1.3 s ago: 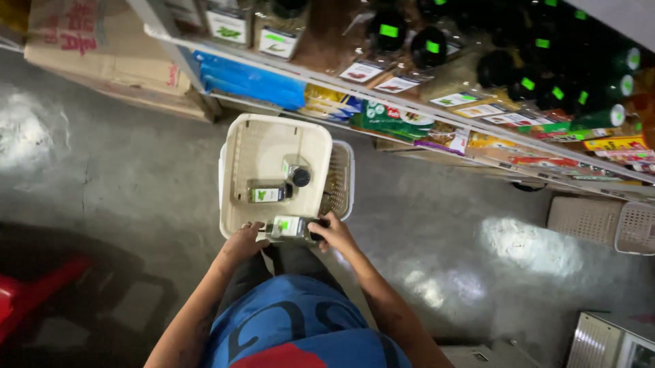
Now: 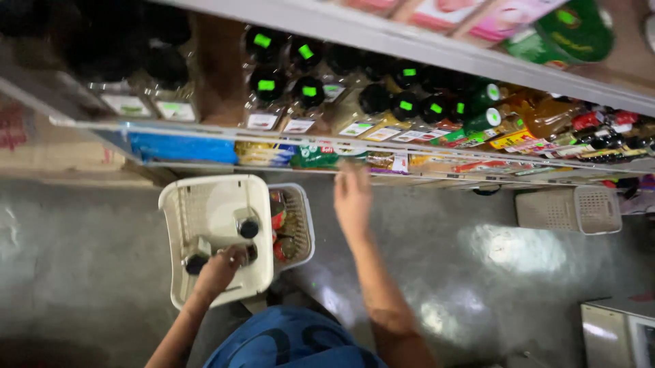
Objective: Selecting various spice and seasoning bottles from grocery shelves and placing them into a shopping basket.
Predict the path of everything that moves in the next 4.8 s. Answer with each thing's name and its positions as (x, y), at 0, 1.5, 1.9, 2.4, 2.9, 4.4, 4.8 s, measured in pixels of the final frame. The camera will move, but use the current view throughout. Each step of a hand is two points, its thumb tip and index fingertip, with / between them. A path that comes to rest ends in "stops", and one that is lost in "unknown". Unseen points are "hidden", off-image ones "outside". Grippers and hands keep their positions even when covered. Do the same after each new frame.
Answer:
black-capped green herb jar: (235, 256) (291, 237) (291, 238) (282, 238) (281, 240) (298, 204) (348, 136)
black-capped pale seasoning jar: (365, 109) (343, 126) (360, 135) (365, 130) (343, 121) (369, 103) (369, 103)
left hand: (241, 258)/(241, 254) (300, 261)/(282, 210) (303, 256)/(283, 205) (294, 251)/(274, 206) (293, 254)/(273, 207) (310, 219)/(288, 173) (304, 170)/(256, 126)
right hand: (336, 179)/(339, 166) (335, 146)/(345, 113) (355, 150)/(373, 113) (357, 135)/(368, 98) (335, 125)/(341, 85) (334, 142)/(337, 105) (332, 164)/(366, 120)

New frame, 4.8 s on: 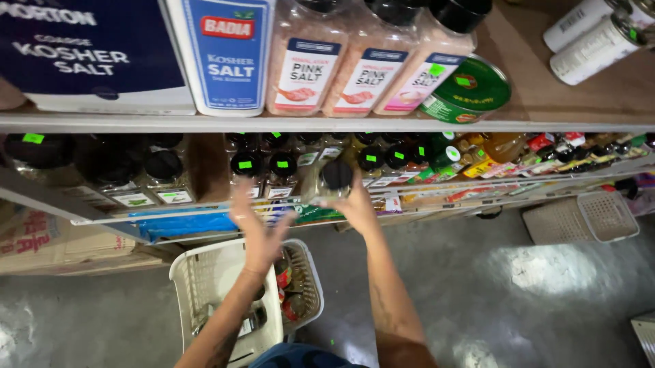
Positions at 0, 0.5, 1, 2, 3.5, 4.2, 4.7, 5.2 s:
black-capped green herb jar: (329, 181) (322, 167) stops
black-capped green herb jar: (249, 322) (249, 322) (249, 322) (243, 308) (351, 193) (360, 188) (351, 175) (344, 172)
left hand: (293, 214)/(248, 182) (266, 193)/(220, 166) (205, 304)/(198, 296) (207, 317)/(190, 300) (316, 179)/(329, 153) (313, 177)/(325, 156) (318, 184)/(324, 156) (296, 194)/(272, 155)
right hand: (319, 207)/(343, 165) (338, 187)/(349, 165) (252, 285)/(254, 269) (253, 304)/(246, 297) (364, 212)/(361, 174) (370, 204)/(361, 164) (354, 187)/(349, 152) (349, 181)/(341, 147)

